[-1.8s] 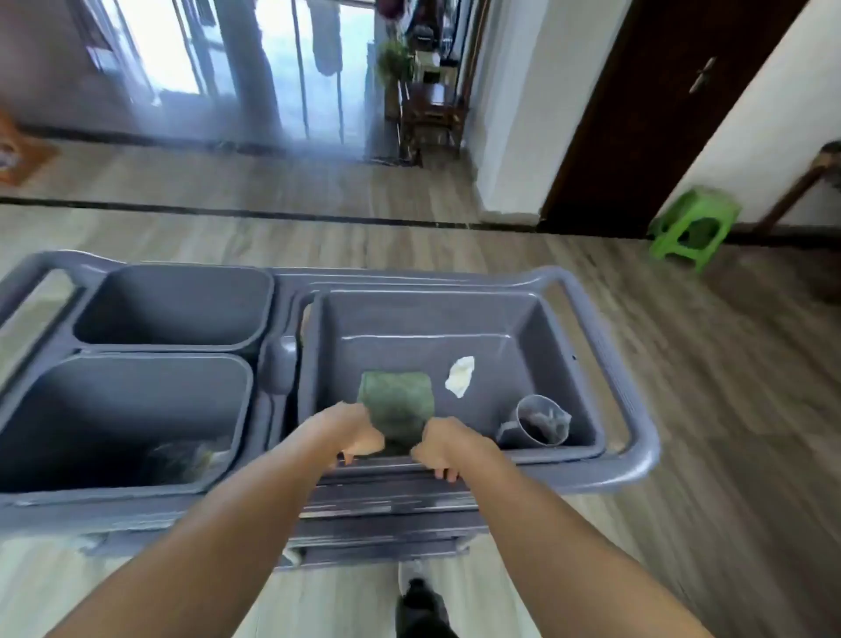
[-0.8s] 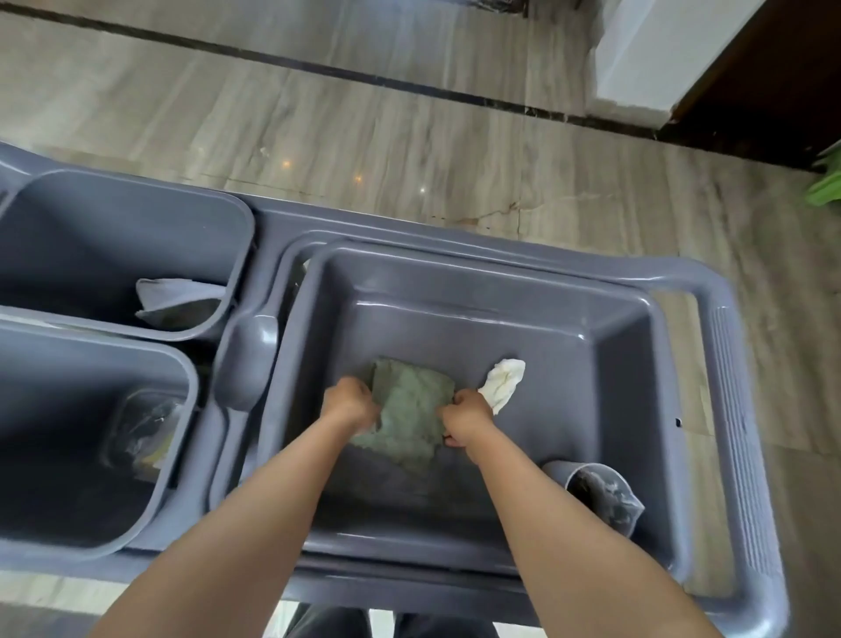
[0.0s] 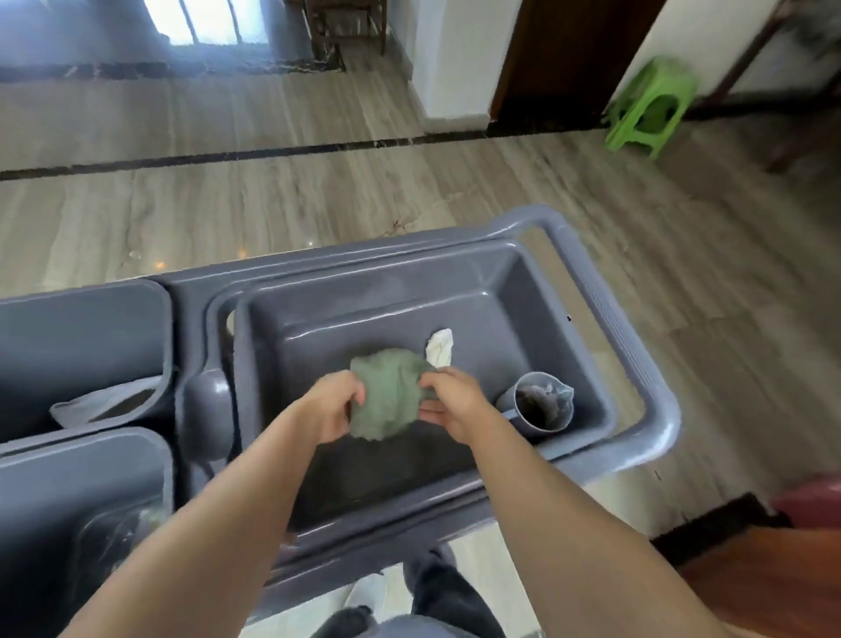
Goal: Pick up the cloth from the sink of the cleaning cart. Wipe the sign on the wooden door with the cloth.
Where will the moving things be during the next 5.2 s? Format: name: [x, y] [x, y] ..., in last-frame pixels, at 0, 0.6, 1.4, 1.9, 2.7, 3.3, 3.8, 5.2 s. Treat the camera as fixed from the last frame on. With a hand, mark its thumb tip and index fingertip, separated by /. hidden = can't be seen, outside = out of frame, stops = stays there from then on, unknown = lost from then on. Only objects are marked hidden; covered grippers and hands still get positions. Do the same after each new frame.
green cleaning cloth: [388, 392] [782, 550] hidden hidden hidden hidden hidden hidden
left hand: [358, 406]/[376, 394] [781, 530]/[804, 536] unknown
right hand: [418, 386]/[417, 378] [839, 599]/outside unknown

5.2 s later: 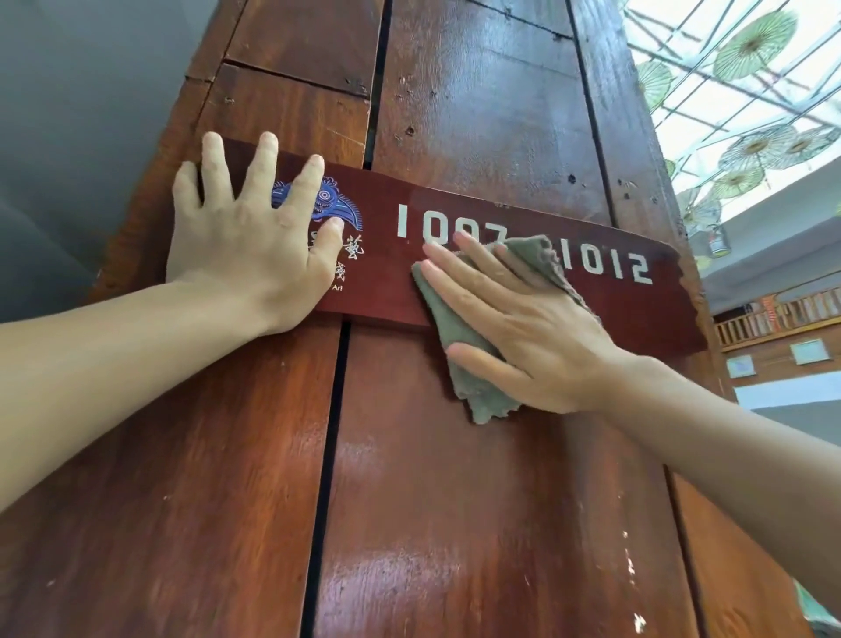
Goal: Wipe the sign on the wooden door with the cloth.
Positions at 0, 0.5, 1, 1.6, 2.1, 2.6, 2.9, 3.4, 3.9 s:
green cleaning cloth: [497, 316] [476, 299] [526, 306] [641, 307] [653, 314] [384, 247] [224, 229] [408, 236] [365, 403]
left hand: [335, 219]/[308, 153] [335, 219]/[310, 152] [337, 221]/[305, 153] [335, 224]/[299, 162] [290, 313]/[255, 240] [279, 411]/[195, 335] [252, 426]/[194, 330] [277, 417]/[196, 344] [257, 419]/[233, 389]
right hand: [452, 341]/[431, 263] [415, 295]/[403, 227] [479, 302]/[464, 241] [600, 266]/[625, 227] [636, 271]/[663, 239] [320, 205]/[366, 151] [124, 199]/[169, 132] [353, 180]/[407, 157] [294, 359]/[322, 293]

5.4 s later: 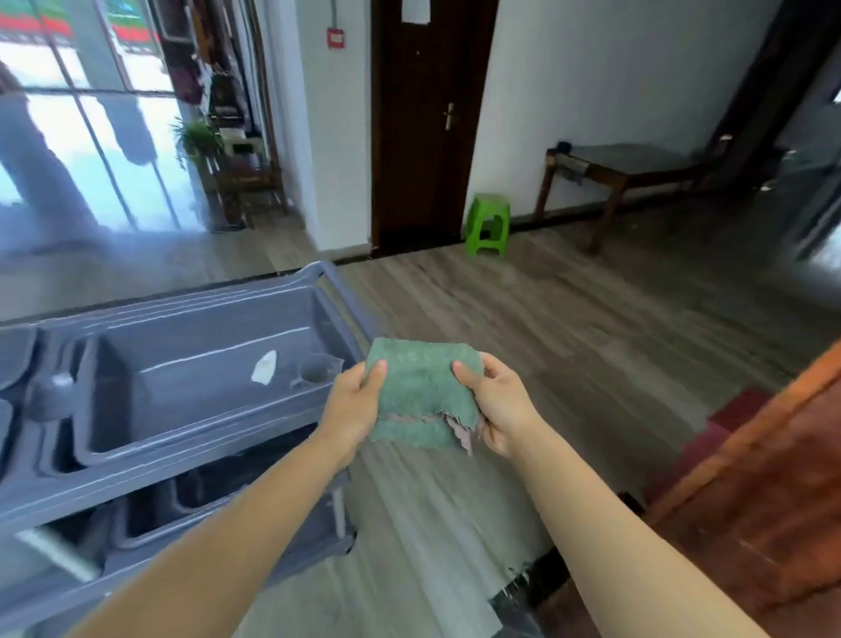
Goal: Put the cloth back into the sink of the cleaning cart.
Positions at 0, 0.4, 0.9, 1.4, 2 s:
green cleaning cloth: [422, 391] [218, 386] [190, 337] [193, 379] [176, 379]
left hand: [381, 361]/[401, 370] [180, 377]/[202, 390] [155, 340]/[171, 359] [163, 384]/[172, 398] [171, 347]/[157, 362]
right hand: [456, 370]/[450, 368] [257, 364]/[254, 362] [217, 328]/[213, 328] [219, 372]/[220, 371] [196, 345]/[216, 349]

